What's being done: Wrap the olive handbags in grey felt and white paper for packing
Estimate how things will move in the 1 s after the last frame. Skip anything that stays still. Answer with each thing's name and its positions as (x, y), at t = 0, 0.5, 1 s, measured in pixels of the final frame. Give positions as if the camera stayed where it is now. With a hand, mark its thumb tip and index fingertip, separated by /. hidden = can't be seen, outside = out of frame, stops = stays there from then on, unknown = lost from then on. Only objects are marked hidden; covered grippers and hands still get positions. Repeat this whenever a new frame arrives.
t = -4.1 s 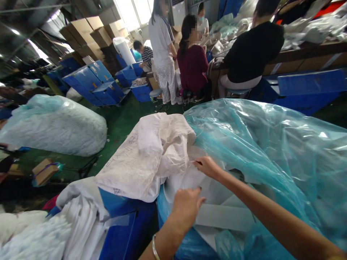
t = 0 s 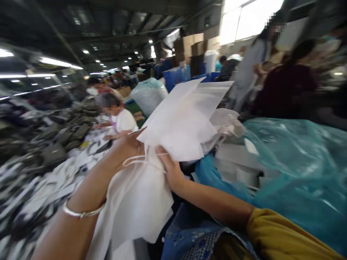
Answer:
tied bundle of white sheets: (157, 159) (103, 187) (31, 176)

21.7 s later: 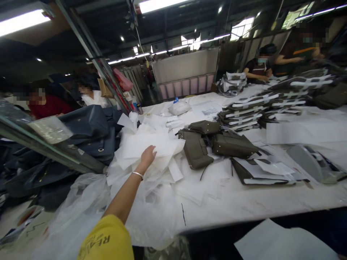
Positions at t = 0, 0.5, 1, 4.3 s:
white wrapping sheet: hidden (217, 192) (191, 205) hidden
left hand: (163, 154)/(161, 148) (217, 197)/(215, 179) (191, 178)/(197, 175) unknown

